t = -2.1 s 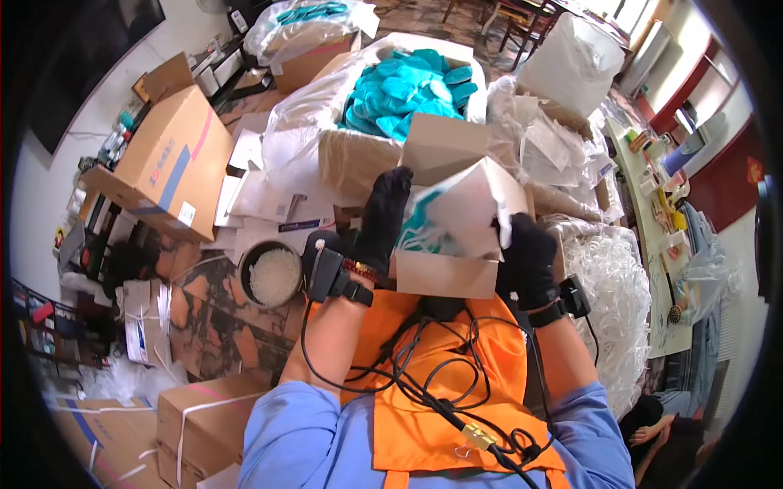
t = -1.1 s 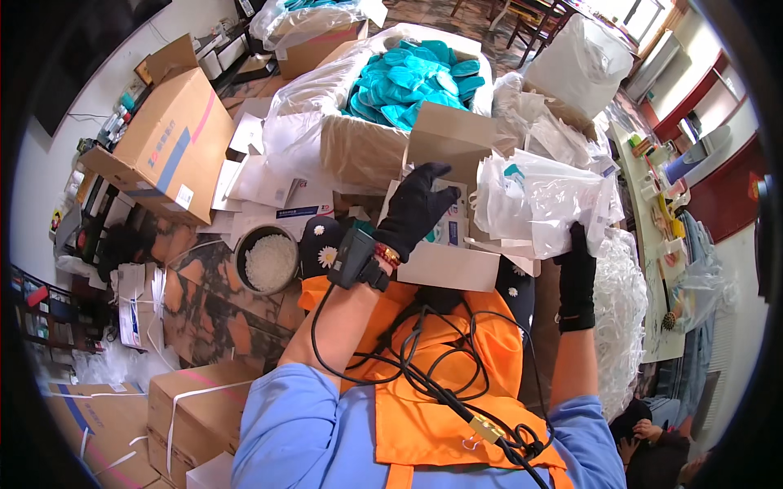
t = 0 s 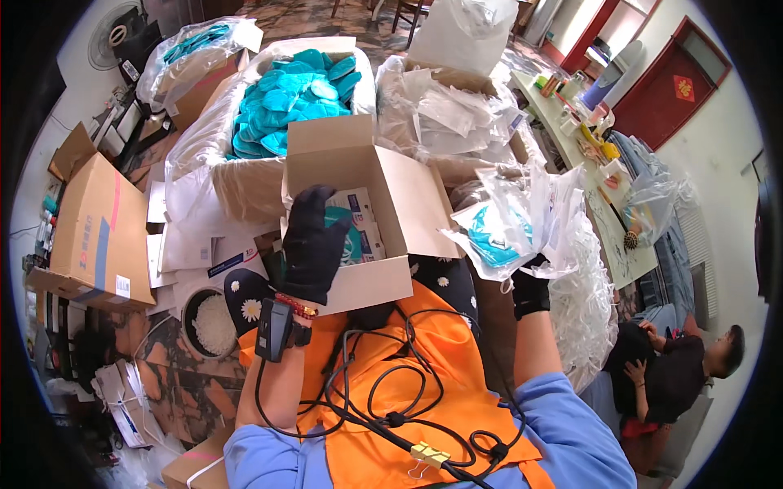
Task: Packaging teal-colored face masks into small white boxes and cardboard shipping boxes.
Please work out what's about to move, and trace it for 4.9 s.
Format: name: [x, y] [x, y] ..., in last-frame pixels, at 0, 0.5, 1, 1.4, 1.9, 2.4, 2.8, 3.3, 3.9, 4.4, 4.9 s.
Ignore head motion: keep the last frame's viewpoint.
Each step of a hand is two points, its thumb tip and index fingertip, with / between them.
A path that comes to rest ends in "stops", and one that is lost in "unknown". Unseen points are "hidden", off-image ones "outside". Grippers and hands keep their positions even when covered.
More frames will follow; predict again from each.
small white cardboard box: [349, 226] [349, 226] [349, 226] [349, 226] [349, 226] [349, 226] [349, 226] [352, 217] [350, 210] [371, 215] [369, 214]
bunch of clear plastic wrappers: [520, 222] [502, 217] [452, 224] [449, 227] [439, 239] [447, 248] [502, 206] [549, 140] [461, 112] hidden hidden
teal face mask: [499, 235] [474, 231] [435, 222] hidden hidden hidden [356, 186] [337, 232] [366, 271] stops
left hand: [341, 212]/[336, 201] [427, 247]/[424, 234] [389, 226]/[396, 218] [409, 247]/[410, 224] [399, 240]/[387, 219] [407, 268]/[413, 240] [342, 224]/[343, 209] [351, 251]/[342, 230] [381, 293]/[375, 273] [390, 303]/[393, 299] [383, 281]/[368, 248]
right hand: [525, 234]/[524, 219] [501, 225]/[488, 212] [489, 227]/[474, 218] [482, 235]/[469, 228] [475, 238]/[472, 222] [486, 242]/[483, 228] [523, 254]/[538, 227] [552, 189]/[565, 172] [495, 124]/[488, 117] [321, 195]/[323, 177] [374, 262]/[363, 254]

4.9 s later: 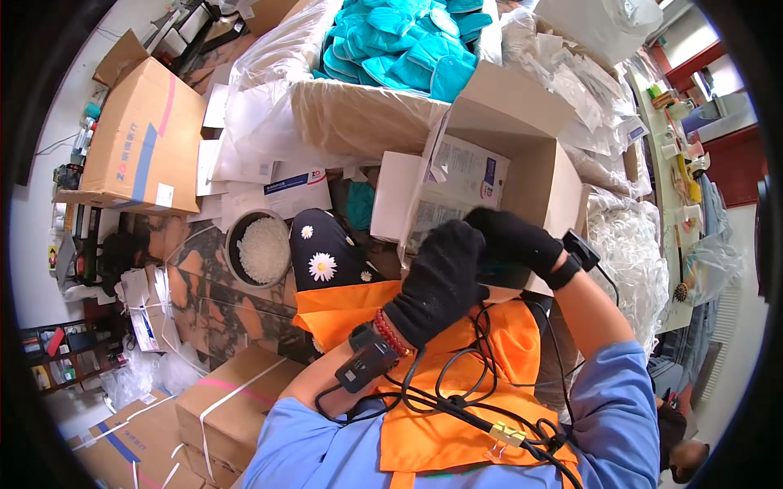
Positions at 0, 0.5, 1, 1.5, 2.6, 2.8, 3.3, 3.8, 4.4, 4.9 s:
small white cardboard box: [487, 196] [485, 198] [484, 201] [483, 191] [499, 226] stops
clear plastic mask wrapper: hidden hidden hidden hidden [489, 216] [498, 238] [480, 213] [472, 233] [458, 213] [502, 209]
teal face mask: hidden hidden hidden hidden [486, 219] [495, 249] [474, 224] [465, 238] [461, 216] [503, 223]
left hand: [481, 277]/[480, 239] [468, 294]/[461, 285] [472, 294]/[461, 289] [471, 288]/[461, 284] [462, 184]/[471, 165] [493, 208]/[501, 191] [470, 176]/[463, 158] [482, 193]/[475, 186] [431, 132]/[425, 133] [465, 244]/[469, 222]
right hand: [472, 246]/[461, 231] [435, 226]/[433, 182] [451, 201]/[445, 178] [435, 205]/[438, 163] [501, 203]/[496, 185] [522, 220]/[520, 202] [505, 187]/[504, 177] [480, 210]/[478, 197] [501, 243]/[507, 239] [531, 209]/[530, 183]

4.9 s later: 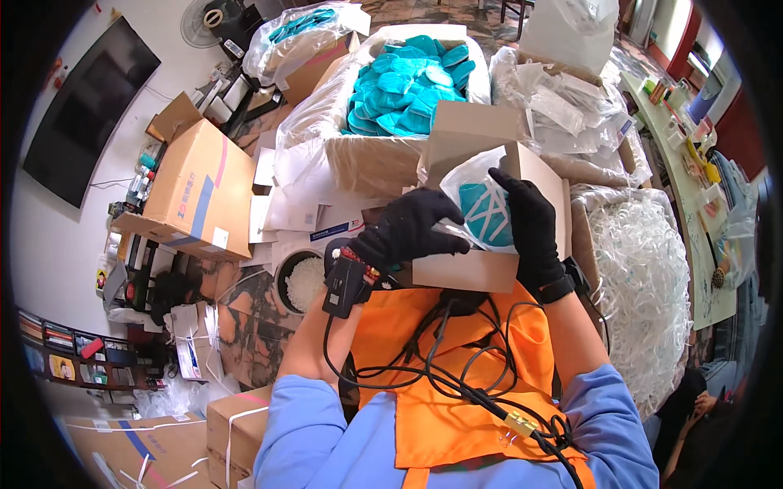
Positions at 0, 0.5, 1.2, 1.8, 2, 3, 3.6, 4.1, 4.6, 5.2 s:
clear plastic mask wrapper: [481, 202] [463, 208] [458, 199] [497, 196] [486, 184] [504, 158] [501, 162] [529, 158] [612, 106] [566, 117]
teal face mask: [485, 213] [466, 211] [451, 217] [489, 195] [478, 194] [493, 162] [491, 166] [487, 154] [470, 171] [470, 171]
clear plastic mask wrapper: hidden hidden hidden hidden hidden [456, 226] [456, 226] [456, 226] [456, 226] [477, 203]
left hand: [456, 234]/[457, 218] [471, 215]/[465, 209] [443, 178]/[443, 174] [487, 187]/[481, 159] [485, 186]/[473, 168] [475, 199]/[470, 201] [438, 202]/[431, 184] [480, 179]/[477, 168] [453, 180]/[445, 158] [443, 197]/[443, 188]
right hand: [508, 199]/[497, 175] [468, 224]/[469, 218] [464, 246]/[473, 245] [526, 184]/[530, 178] [510, 175]/[513, 168] [560, 177]/[553, 171] [554, 177]/[546, 167] [575, 168]/[569, 171] [618, 149]/[614, 151] [550, 147]/[545, 138]

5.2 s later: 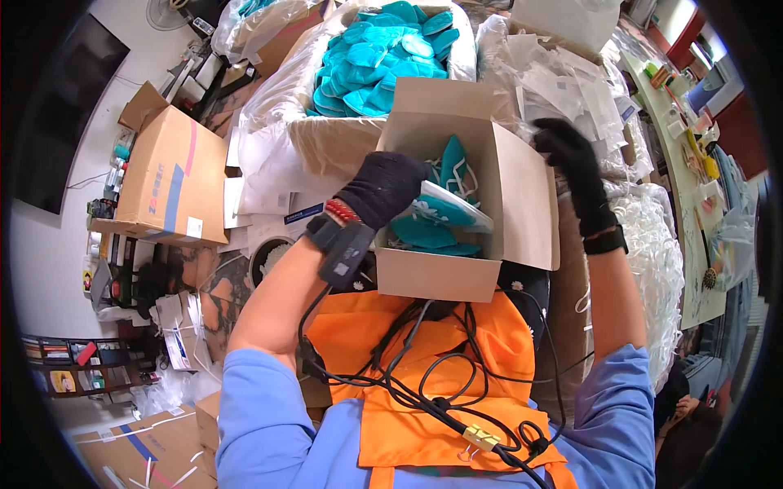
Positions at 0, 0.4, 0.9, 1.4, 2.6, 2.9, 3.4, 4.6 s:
clear plastic mask wrapper: [450, 208] [421, 234] [418, 245] [434, 224] [479, 191] [501, 188] [615, 99] [569, 107]
stack of teal face masks: [443, 210] [428, 227] [427, 234] [439, 218] [471, 182] [463, 180] [425, 181] [444, 212]
left hand: [415, 191]/[415, 180] [431, 178]/[420, 172] [432, 158]/[432, 158] [434, 164]/[431, 164] [424, 185]/[423, 181] [404, 186]/[407, 180] [392, 194]/[391, 196] [415, 195]/[400, 162]
right hand: [543, 138]/[538, 126] [434, 187]/[430, 181] [441, 197]/[446, 200] [448, 258]/[457, 258] [531, 198]/[523, 208] [558, 198]/[547, 207] [622, 146]/[631, 125] [490, 199]/[483, 195]

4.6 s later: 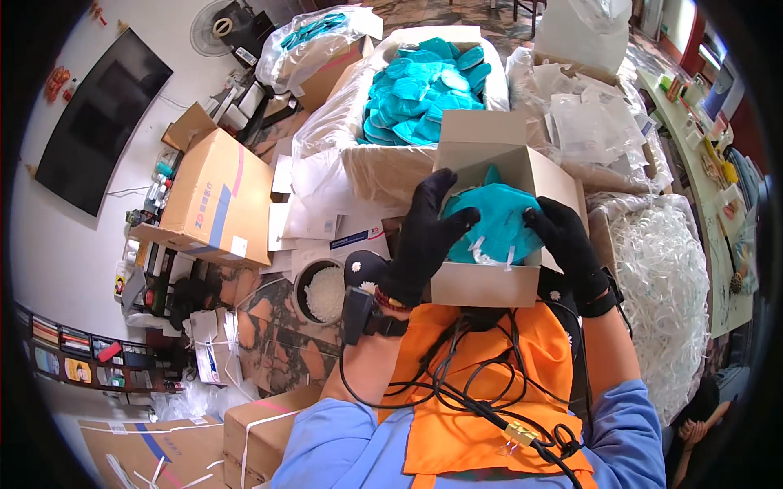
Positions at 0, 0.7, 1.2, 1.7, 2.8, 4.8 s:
stack of teal face masks: [492, 222] [485, 208] [486, 215] [493, 240] [509, 256] [505, 160]
left hand: [467, 206]/[453, 179] [479, 214]/[478, 223] [489, 251]/[488, 233] [504, 273]/[509, 247] [499, 273]/[527, 268] [529, 204]/[528, 194]
right hand: [530, 210]/[523, 208] [504, 243]/[498, 244] [500, 252]/[495, 277] [545, 233]/[531, 235] [531, 261]/[517, 236] [553, 200]/[539, 200]

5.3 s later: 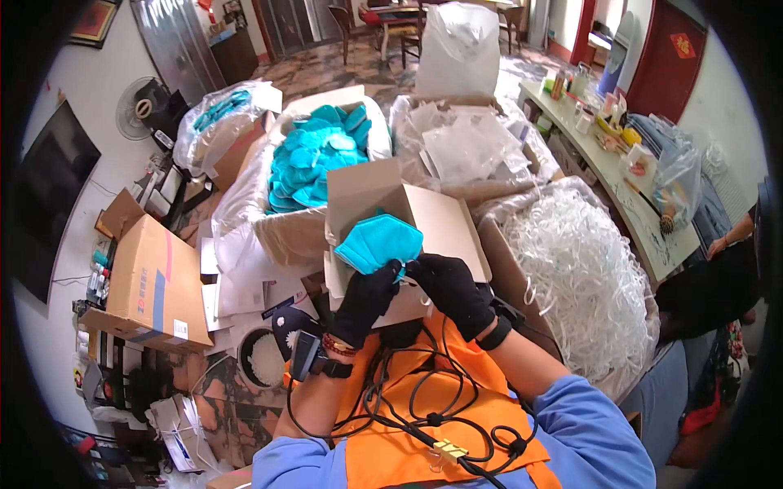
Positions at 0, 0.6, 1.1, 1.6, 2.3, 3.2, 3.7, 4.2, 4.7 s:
stack of teal face masks: [380, 244] [374, 254] [383, 260] [399, 233] [374, 278] [465, 218] [444, 262] [457, 278] [426, 288]
left hand: [399, 263]/[399, 274] [396, 274]/[393, 263] [395, 285]/[403, 275] [343, 277]/[352, 238] [400, 302]/[414, 290] [415, 302]/[398, 275] [448, 343]/[431, 259] [419, 297]/[431, 268] [420, 299]/[415, 272]
right hand: [410, 269]/[413, 271] [403, 282]/[401, 285] [418, 274]/[411, 287] [476, 229]/[431, 244] [465, 263]/[451, 228] [501, 239]/[489, 241] [452, 280]/[445, 289] [457, 302]/[445, 292] [454, 272]/[448, 284]

